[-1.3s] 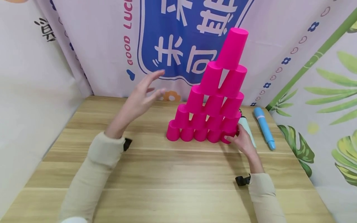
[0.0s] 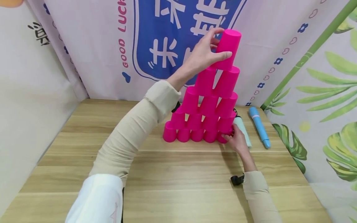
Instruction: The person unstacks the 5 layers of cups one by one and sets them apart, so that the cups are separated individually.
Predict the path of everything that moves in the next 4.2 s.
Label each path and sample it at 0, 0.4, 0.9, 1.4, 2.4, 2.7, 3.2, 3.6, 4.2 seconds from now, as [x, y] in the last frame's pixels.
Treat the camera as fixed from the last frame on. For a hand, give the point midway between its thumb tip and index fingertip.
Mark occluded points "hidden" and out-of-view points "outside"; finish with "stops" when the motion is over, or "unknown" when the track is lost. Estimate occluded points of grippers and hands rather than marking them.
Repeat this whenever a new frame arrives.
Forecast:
pink plastic cup: [226, 50] [199, 35] [149, 77] [151, 108] [149, 111] [149, 111] [154, 111] stops
left hand: [221, 43] [195, 33] [144, 73] [144, 105] [143, 109] [142, 106] [163, 74] [200, 68] [203, 73]

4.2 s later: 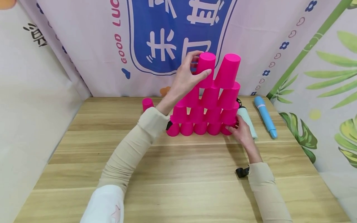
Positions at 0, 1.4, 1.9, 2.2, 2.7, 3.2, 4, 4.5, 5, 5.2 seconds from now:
pink plastic cup: [205, 69] [145, 73] [130, 89] [130, 95] [134, 104] [134, 105] [137, 103] stops
left hand: [200, 64] [138, 66] [122, 82] [123, 90] [127, 99] [128, 101] [136, 74] [211, 48] [224, 59] [226, 63]

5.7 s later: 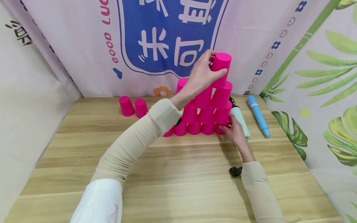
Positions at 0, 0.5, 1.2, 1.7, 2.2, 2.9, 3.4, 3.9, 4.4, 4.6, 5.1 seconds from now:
pink plastic cup: [220, 70] [211, 65] [191, 59] [181, 59] [171, 61] [156, 79] [148, 94] [144, 109] [139, 115] [137, 116] [136, 118]
left hand: [217, 64] [207, 58] [187, 53] [176, 52] [166, 54] [150, 73] [142, 89] [138, 103] [132, 109] [131, 111] [130, 114]

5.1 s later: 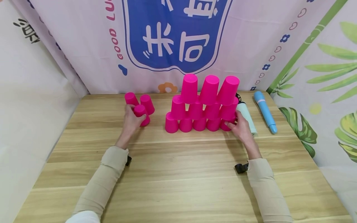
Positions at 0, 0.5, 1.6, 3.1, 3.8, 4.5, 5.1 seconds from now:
pink plastic cup: [189, 89] [189, 89] [189, 89] [190, 89] [178, 83] [160, 79] [142, 79]
left hand: [135, 111] [134, 111] [163, 80] [184, 84] [172, 78] [153, 74] [134, 72]

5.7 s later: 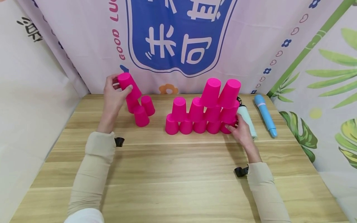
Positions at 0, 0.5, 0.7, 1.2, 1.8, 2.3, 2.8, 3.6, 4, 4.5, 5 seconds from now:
pink plastic cup: [129, 87] [124, 93] [122, 95] [123, 100] [126, 106] [126, 111] stops
left hand: [121, 80] [116, 86] [115, 89] [116, 94] [119, 101] [119, 106] [119, 108] [162, 89] [202, 85] [207, 88] [205, 87]

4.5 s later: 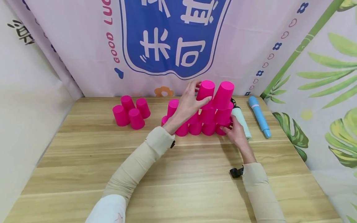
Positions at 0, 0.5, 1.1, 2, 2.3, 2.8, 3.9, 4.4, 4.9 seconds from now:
pink plastic cup: [205, 94] [203, 92] [191, 89] [177, 84] [172, 84] [162, 87] [134, 99] [125, 104] [119, 109]
left hand: [201, 90] [199, 89] [187, 85] [172, 81] [167, 81] [156, 82] [128, 94] [119, 99] [114, 104]

